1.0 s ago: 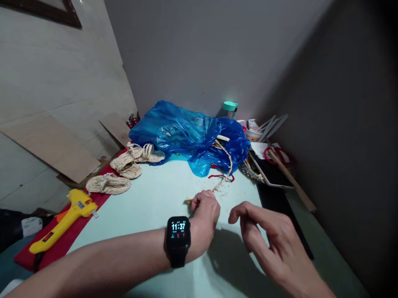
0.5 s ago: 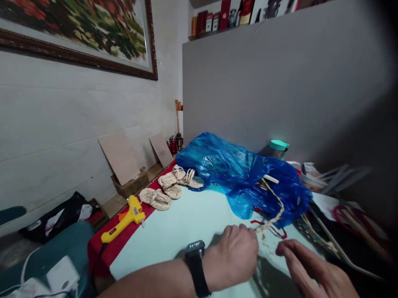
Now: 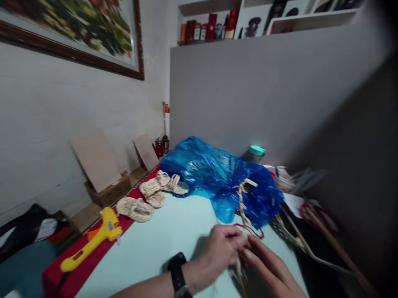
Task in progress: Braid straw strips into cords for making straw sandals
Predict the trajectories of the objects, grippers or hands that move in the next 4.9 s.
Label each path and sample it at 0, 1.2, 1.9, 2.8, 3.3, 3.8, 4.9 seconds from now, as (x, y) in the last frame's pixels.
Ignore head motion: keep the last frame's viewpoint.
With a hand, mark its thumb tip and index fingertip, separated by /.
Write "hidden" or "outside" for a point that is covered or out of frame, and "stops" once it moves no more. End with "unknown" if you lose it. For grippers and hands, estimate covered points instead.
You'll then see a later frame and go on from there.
braided straw cord: (243, 219) (245, 214) (245, 214) (251, 223) (249, 218) (226, 222) (225, 236)
left hand: (248, 238)/(251, 249) (254, 242)/(252, 245) (255, 246)/(248, 239) (250, 264)/(250, 269) (255, 272)/(248, 278) (250, 278)/(249, 285) (244, 181)/(240, 183)

